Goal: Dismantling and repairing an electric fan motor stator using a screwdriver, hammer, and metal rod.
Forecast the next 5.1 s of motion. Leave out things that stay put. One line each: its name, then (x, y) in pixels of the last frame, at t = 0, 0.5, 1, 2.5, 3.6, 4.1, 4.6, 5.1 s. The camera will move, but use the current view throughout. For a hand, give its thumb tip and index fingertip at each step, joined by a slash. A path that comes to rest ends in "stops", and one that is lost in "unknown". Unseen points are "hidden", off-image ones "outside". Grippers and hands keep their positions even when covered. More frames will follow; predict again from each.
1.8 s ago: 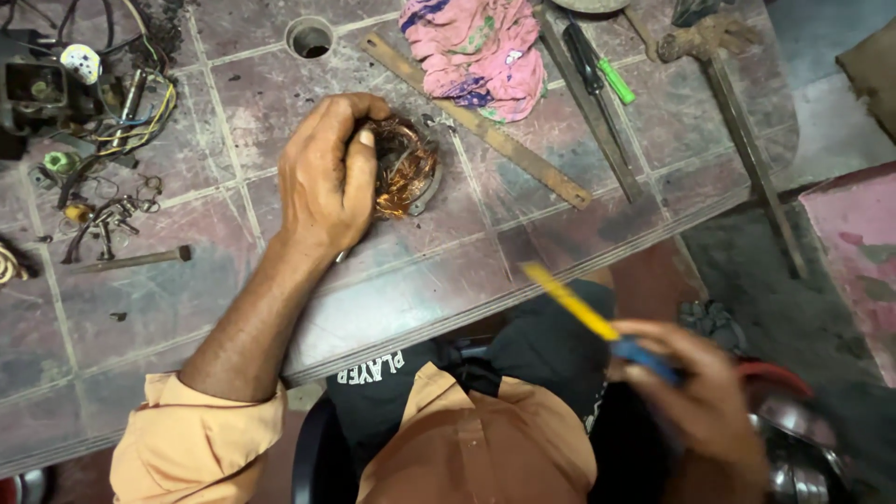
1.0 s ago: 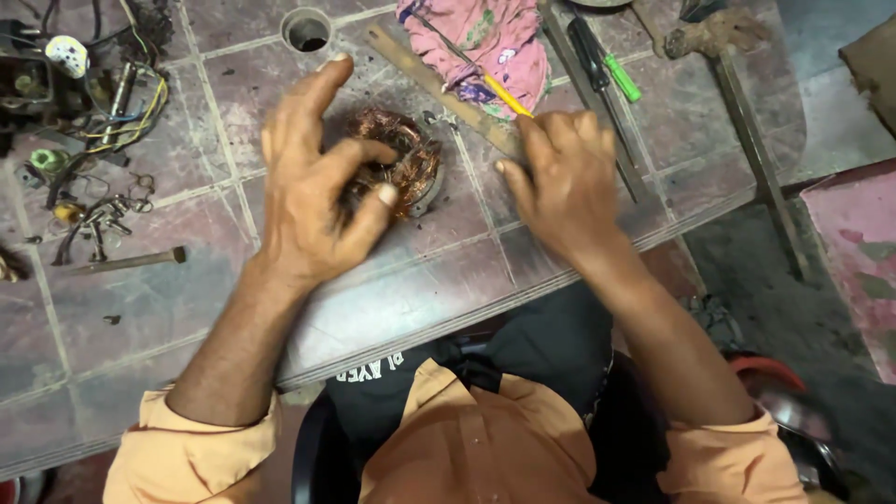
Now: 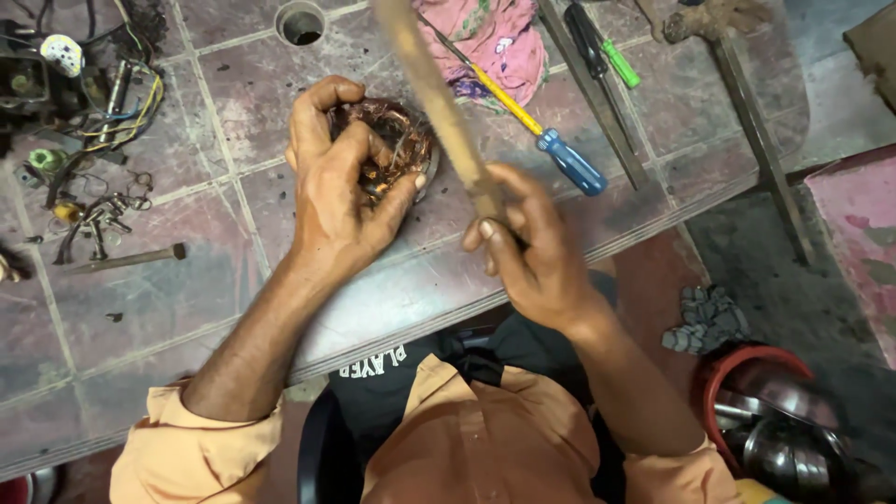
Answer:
rusty flat saw blade: (441, 112) (380, 110) (362, 103) (462, 60) (391, 59) (439, 36) (436, 43) (435, 60)
fan motor stator with copper windings: (384, 151) (384, 160) (386, 157) (392, 157) (398, 154) (418, 136) (411, 154) (397, 153)
left hand: (414, 181)/(377, 161) (378, 186)/(360, 166) (368, 174)/(327, 113) (422, 178)/(399, 156) (410, 193)/(393, 182) (375, 210)/(371, 203) (456, 205)/(413, 151) (405, 183)/(394, 174)
right hand: (490, 224)/(498, 166) (453, 211)/(443, 146) (452, 223)/(431, 164) (458, 136)/(476, 114) (435, 122)/(425, 101) (447, 73)/(454, 81) (421, 102)/(449, 106) (411, 131)/(437, 129)

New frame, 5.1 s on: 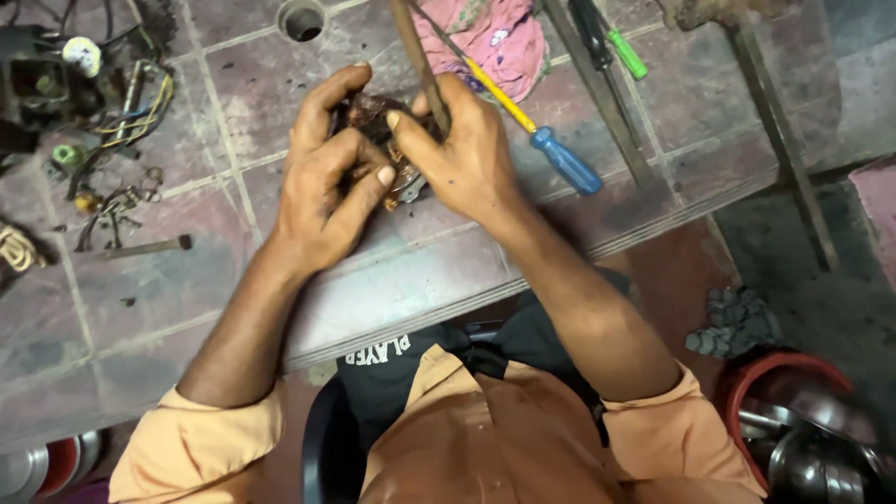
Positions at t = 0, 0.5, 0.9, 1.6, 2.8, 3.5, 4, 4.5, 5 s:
rusty flat saw blade: (414, 50) (417, 127) (342, 124) (329, 122) (355, 117) (374, 109) (338, 137) (362, 154) (330, 122)
fan motor stator with copper windings: (381, 147) (371, 157) (371, 157) (378, 166) (382, 149) (409, 143) (394, 160) (396, 154) (400, 153)
left hand: (388, 177)/(377, 169) (407, 213)/(328, 103) (401, 206)/(329, 116) (404, 225)/(339, 125) (396, 193)/(329, 134) (413, 190)/(339, 139) (406, 193)/(338, 150) (414, 187)/(339, 150) (418, 180)/(342, 151)
right hand: (396, 124)/(424, 121) (496, 242)/(488, 193) (439, 222)/(408, 148) (426, 214)/(390, 140) (434, 223)/(432, 190) (453, 231)/(470, 227) (433, 245)/(452, 248) (450, 248)/(466, 248) (419, 218)/(440, 226)

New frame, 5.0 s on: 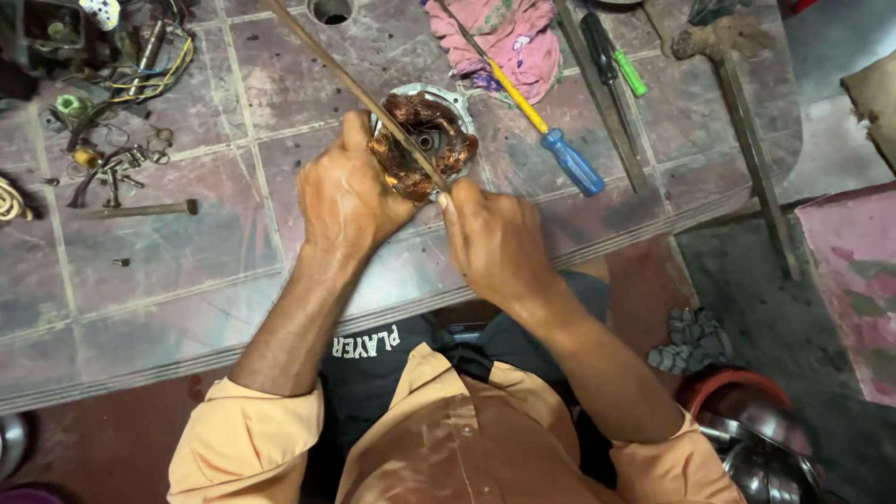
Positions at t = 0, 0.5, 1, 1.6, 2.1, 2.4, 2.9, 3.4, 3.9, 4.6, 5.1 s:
rusty flat saw blade: (367, 98) (374, 95) (372, 101) (395, 127) (380, 106) (332, 63) (345, 61) (387, 116) (400, 120) (346, 66) (405, 121)
fan motor stator with copper windings: (423, 140) (421, 128) (405, 123) (400, 109) (393, 99) (389, 103) (405, 103) (382, 96) (389, 95) (402, 113) (390, 81)
left hand: (437, 169)/(367, 131) (429, 162)/(354, 118) (427, 159)/(345, 118) (415, 141)/(335, 104) (407, 137)/(334, 99) (405, 132)/(336, 94) (415, 135)/(342, 89) (412, 138)/(337, 93) (415, 139)/(335, 98) (424, 147)/(348, 99) (426, 137)/(349, 92)
right hand: (439, 202)/(458, 213) (441, 199)/(459, 204) (437, 200)/(455, 211) (468, 227)/(482, 231) (445, 203)/(458, 208) (428, 183)/(446, 189) (438, 190)/(456, 199) (456, 221)/(473, 232) (462, 226)/(480, 239) (431, 183)/(451, 194) (476, 232)/(494, 245)

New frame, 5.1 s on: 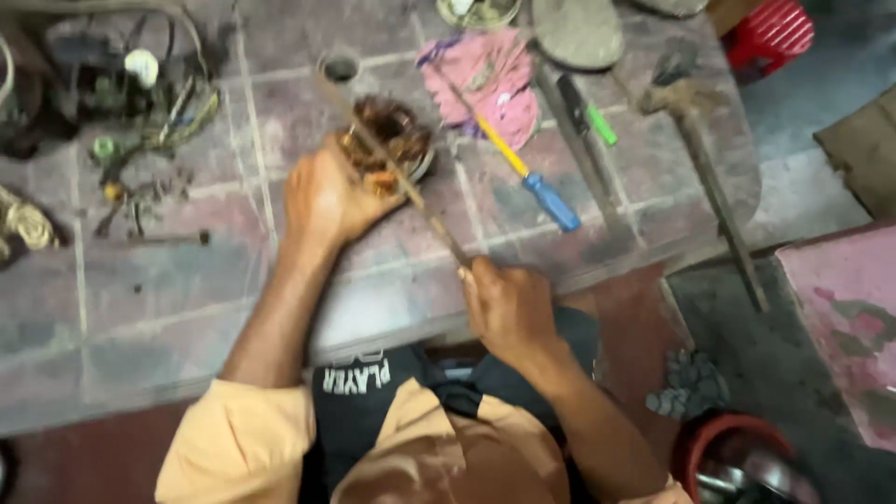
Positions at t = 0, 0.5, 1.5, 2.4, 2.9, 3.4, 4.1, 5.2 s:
rusty flat saw blade: (399, 176) (371, 128) (405, 81) (402, 90) (392, 94) (394, 94) (464, 138) (360, 122)
fan motor stator with copper windings: (388, 144) (409, 165) (416, 176) (409, 179) (407, 181) (407, 179) (398, 182) (394, 167)
left hand: (417, 189)/(353, 153) (418, 195)/(358, 159) (415, 213)/(420, 188) (388, 234)/(385, 223) (410, 228)/(409, 203) (397, 220)/(393, 205) (401, 242)/(346, 130) (412, 199)/(360, 163)
right hand: (461, 273)/(478, 284) (430, 234)/(449, 246) (424, 184)/(430, 131) (433, 185)/(429, 142) (426, 189)/(429, 144) (432, 192)/(428, 151) (479, 226)/(467, 221) (423, 219)/(436, 223)

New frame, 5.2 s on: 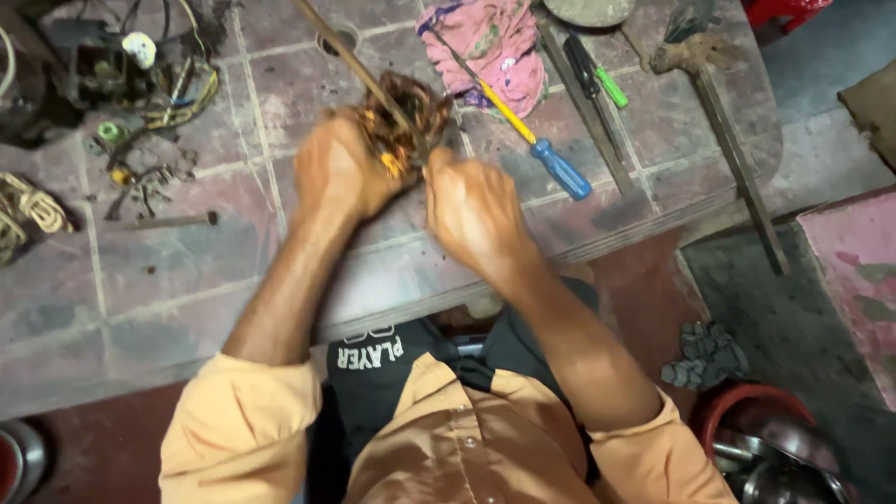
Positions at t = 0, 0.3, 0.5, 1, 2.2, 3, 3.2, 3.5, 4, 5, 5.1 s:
rusty flat saw blade: (364, 77) (417, 109) (365, 61) (417, 142) (399, 1) (350, 27) (355, 28) (358, 26) (375, 21) (397, 18) (396, 20)
fan motor stator with copper windings: (400, 126) (422, 119) (414, 123) (387, 108) (391, 109) (386, 121) (387, 122) (384, 124) stops
left hand: (421, 160)/(366, 123) (427, 162)/(373, 146) (428, 172)/(376, 145) (400, 156)/(353, 137) (423, 195)/(388, 109) (390, 162)/(377, 156) (381, 160)/(363, 154) (369, 148)/(364, 143) (380, 115)/(345, 63) (369, 104)/(364, 91) (365, 107)/(364, 94)
right hand: (433, 179)/(446, 183) (464, 221)/(480, 224) (446, 171)/(463, 178) (476, 236)/(492, 244) (401, 71)/(419, 40) (404, 111)/(404, 93) (405, 113)/(408, 92) (404, 112)/(404, 91) (402, 106)/(411, 91) stops

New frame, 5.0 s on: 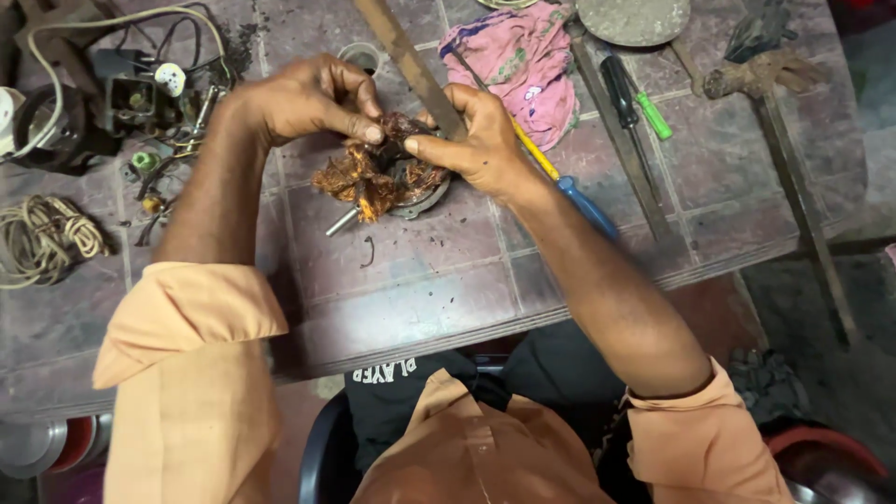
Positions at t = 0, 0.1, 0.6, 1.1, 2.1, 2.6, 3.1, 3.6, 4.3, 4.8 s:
rusty flat saw blade: (403, 56) (402, 58) (412, 64) (399, 67) (406, 67) (419, 66) (510, 66) (405, 136) (394, 118) (397, 116)
fan motor stator with copper windings: (396, 168) (396, 170) (402, 161) (402, 169) (400, 168) (411, 167) (416, 162) (410, 173) (408, 167) (400, 165)
left hand: (377, 142)/(374, 128) (374, 145)/(374, 130) (409, 222)/(407, 168) (391, 197)/(384, 179) (370, 214)/(379, 168) (401, 192)/(391, 173) (412, 221)/(404, 159) (405, 207)/(406, 173) (402, 203)/(399, 171) (393, 196)/(395, 163)
right hand: (410, 146)/(423, 123) (411, 144)/(423, 123) (411, 142)/(422, 121) (409, 150)/(418, 126) (414, 145)/(421, 123) (413, 136)/(421, 119) (497, 102)/(487, 92) (456, 237)/(454, 175) (429, 222)/(431, 152) (425, 221)/(433, 154)

